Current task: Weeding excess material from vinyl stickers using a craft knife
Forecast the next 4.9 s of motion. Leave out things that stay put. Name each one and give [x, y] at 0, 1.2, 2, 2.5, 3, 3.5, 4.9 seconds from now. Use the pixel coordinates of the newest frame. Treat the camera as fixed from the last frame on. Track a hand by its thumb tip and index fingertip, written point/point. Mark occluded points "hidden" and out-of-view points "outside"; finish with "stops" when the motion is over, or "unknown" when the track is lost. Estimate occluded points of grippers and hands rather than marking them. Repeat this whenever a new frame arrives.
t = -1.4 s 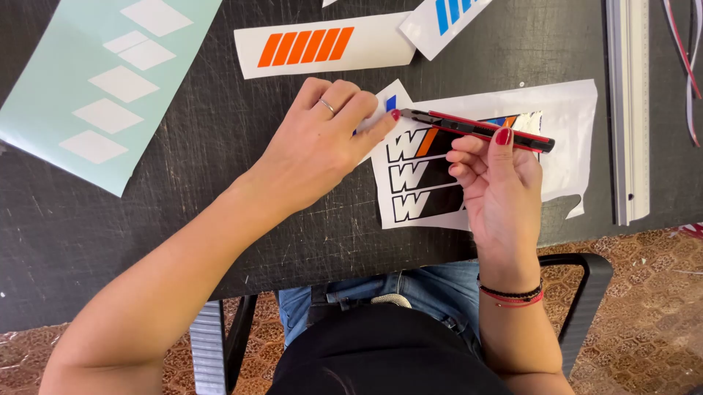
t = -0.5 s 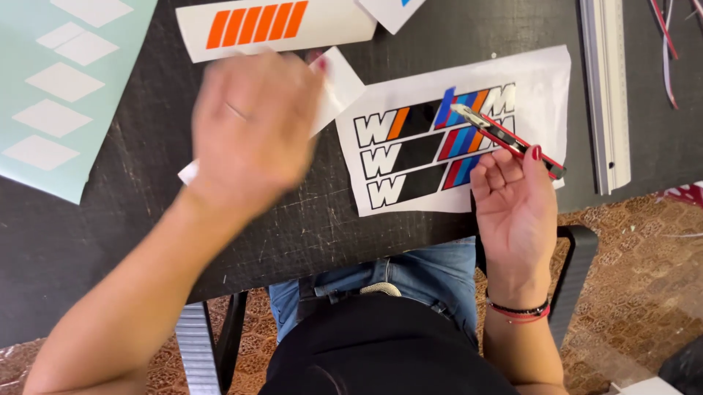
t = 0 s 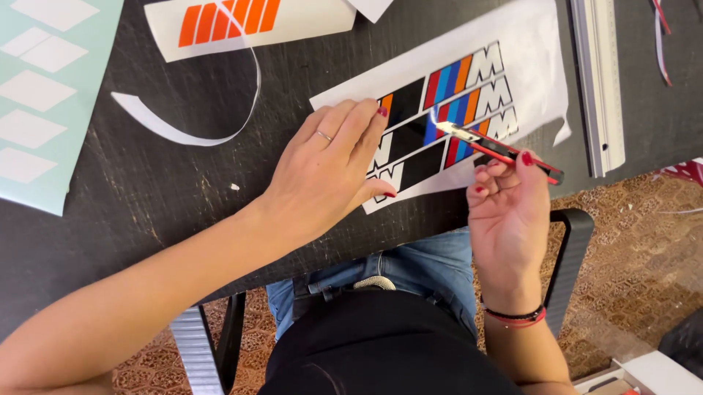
red and black craft knife: [498, 151] [469, 142] [470, 141] [469, 141] [469, 140] [469, 141] [462, 149]
dark blue vinyl stripe piece: [432, 125] [397, 110] [397, 109] stops
left hand: [394, 199]/[378, 113] [393, 186]/[366, 117] [394, 185]/[366, 116] [393, 184]/[365, 118] [394, 184]/[366, 117] [394, 183]/[368, 117] [374, 162]/[374, 103]
right hand: [526, 158]/[502, 165] [490, 151]/[477, 152] [491, 151]/[476, 151] [491, 149]/[476, 151] [490, 150]/[477, 152] [491, 149]/[475, 152] [440, 169]/[429, 182]

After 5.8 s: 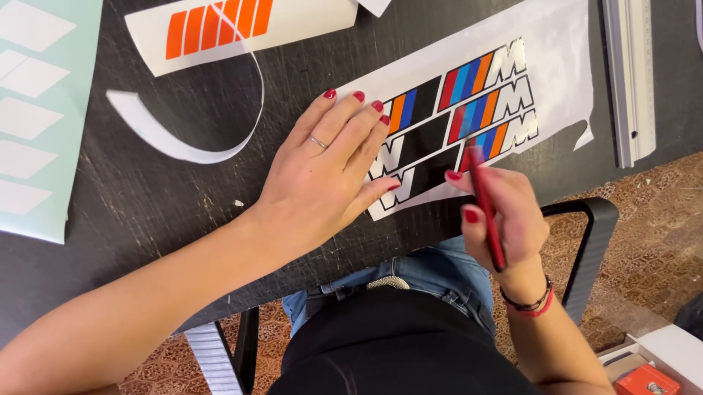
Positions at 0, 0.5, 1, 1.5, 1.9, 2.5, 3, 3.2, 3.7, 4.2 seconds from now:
red and black craft knife: [484, 204] [447, 197] [444, 197] [444, 200] [443, 196] [451, 197] [448, 198] [447, 198] [445, 198] [456, 195]
left hand: [402, 185]/[381, 121] [393, 176]/[385, 121] [392, 176]/[383, 121] [390, 178]/[387, 122] [391, 176]/[386, 122] [391, 172]/[396, 126] [393, 176]/[390, 112] [392, 175]/[389, 113] [393, 172]/[394, 132] [390, 175]/[404, 124]
right hand: [471, 212]/[458, 177] [460, 208]/[455, 205] [459, 208]/[452, 204] [458, 213]/[454, 207] [462, 211]/[452, 202] [467, 212]/[461, 202] [469, 217]/[456, 204] [466, 213]/[455, 203] [460, 211]/[453, 203] [467, 216]/[464, 201]

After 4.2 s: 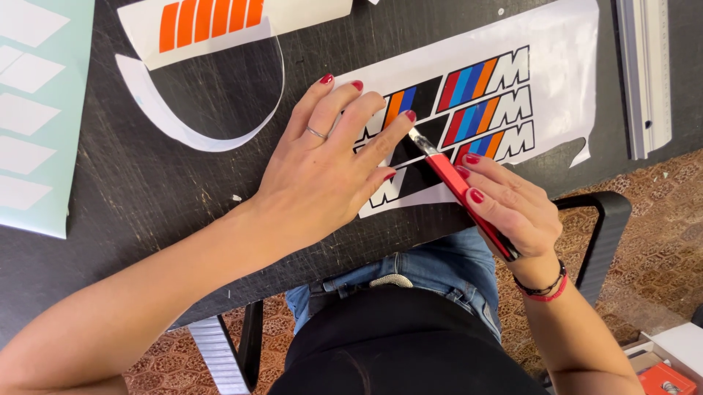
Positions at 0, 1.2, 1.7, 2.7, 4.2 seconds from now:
red and black craft knife: [460, 190] [512, 200] [455, 154] [455, 158] [468, 99]
left hand: [393, 170]/[406, 117] [371, 102]/[385, 121] [401, 99]/[394, 119] [388, 70]/[406, 88] [402, 114]/[398, 125]
right hand: [471, 211]/[469, 196] [500, 200]/[509, 186] [440, 182]/[434, 166] [435, 180]/[424, 168] [451, 129]/[457, 144]

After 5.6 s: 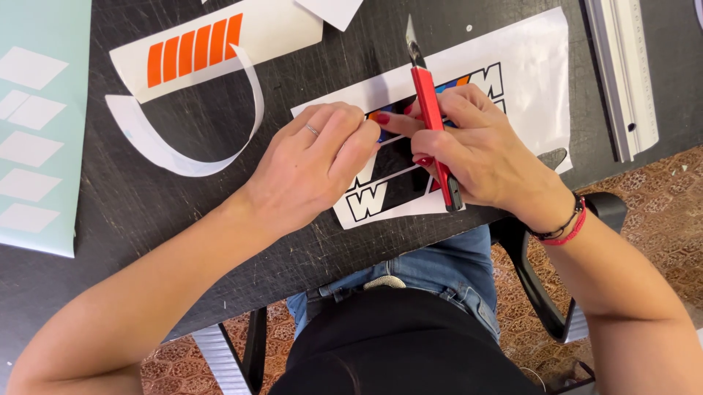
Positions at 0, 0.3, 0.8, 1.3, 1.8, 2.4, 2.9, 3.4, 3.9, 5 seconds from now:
red and black craft knife: [431, 114] [423, 128] [423, 128] [455, 125] [433, 110] [486, 133] [571, 90] [565, 83] [534, 98] outside
backing strip with dark blue stripes: [201, 168] [201, 168] [201, 168] [201, 168] [201, 168] [201, 168] [201, 168] [156, 157] [181, 141] [153, 149]
backing strip with light blue stripes: [333, 10] [333, 10] [333, 10] [333, 10] [333, 10] [333, 10] [333, 10] [333, 10] [333, 10] outside
left hand: [374, 130]/[369, 129] [377, 130]/[367, 127] [384, 189]/[361, 122] [384, 190]/[357, 123] [381, 191]/[353, 127] [382, 185]/[355, 127] [382, 162]/[360, 161] [136, 140]/[112, 134] [231, 172]/[206, 104] outside
right hand: [419, 148]/[424, 155] [414, 152]/[413, 159] [419, 149]/[420, 165] [437, 147]/[433, 165] [403, 154]/[388, 126] [460, 179]/[450, 165] [559, 112]/[560, 92] [549, 98]/[498, 101] [530, 108]/[542, 69] outside

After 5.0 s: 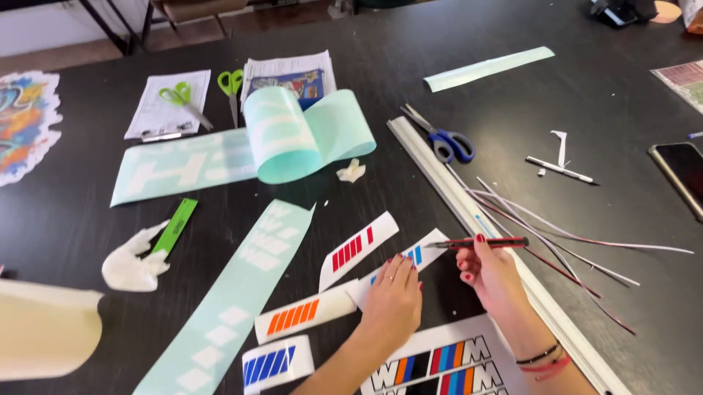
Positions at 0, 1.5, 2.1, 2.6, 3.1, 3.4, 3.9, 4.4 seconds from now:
left hand: [417, 283]/[415, 265] [431, 286]/[414, 264] [432, 288]/[415, 265] [431, 284]/[415, 263] [423, 276]/[417, 264] [419, 277]/[415, 263] [424, 279]/[420, 260] [425, 280]/[421, 257]

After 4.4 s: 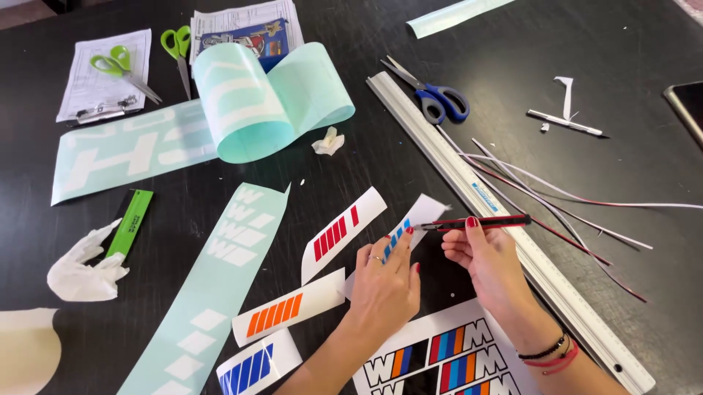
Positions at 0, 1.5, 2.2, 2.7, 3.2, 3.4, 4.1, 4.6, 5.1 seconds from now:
red and black craft knife: [472, 223] [534, 218] [524, 394] [494, 381] stops
white sheet with three striped M logos: [445, 368] [452, 390] [450, 377] [437, 364] stops
backing strip with light blue stripes: [395, 241] [373, 274] stops
light blue vinyl stripe piece: [408, 225] [456, 231] [431, 379] [405, 353] stops
left hand: [416, 264]/[410, 238] [417, 344]/[433, 333] outside/[393, 356] outside/[386, 356] outside/[386, 357] outside/[384, 357] outside/[385, 358] outside/[385, 359] outside/[385, 358]
right hand: [472, 222]/[453, 234] [528, 211]/[528, 235] outside [513, 388]/[498, 390] [515, 386]/[499, 393] [518, 382]/[502, 390] [512, 383]/[493, 394] stops

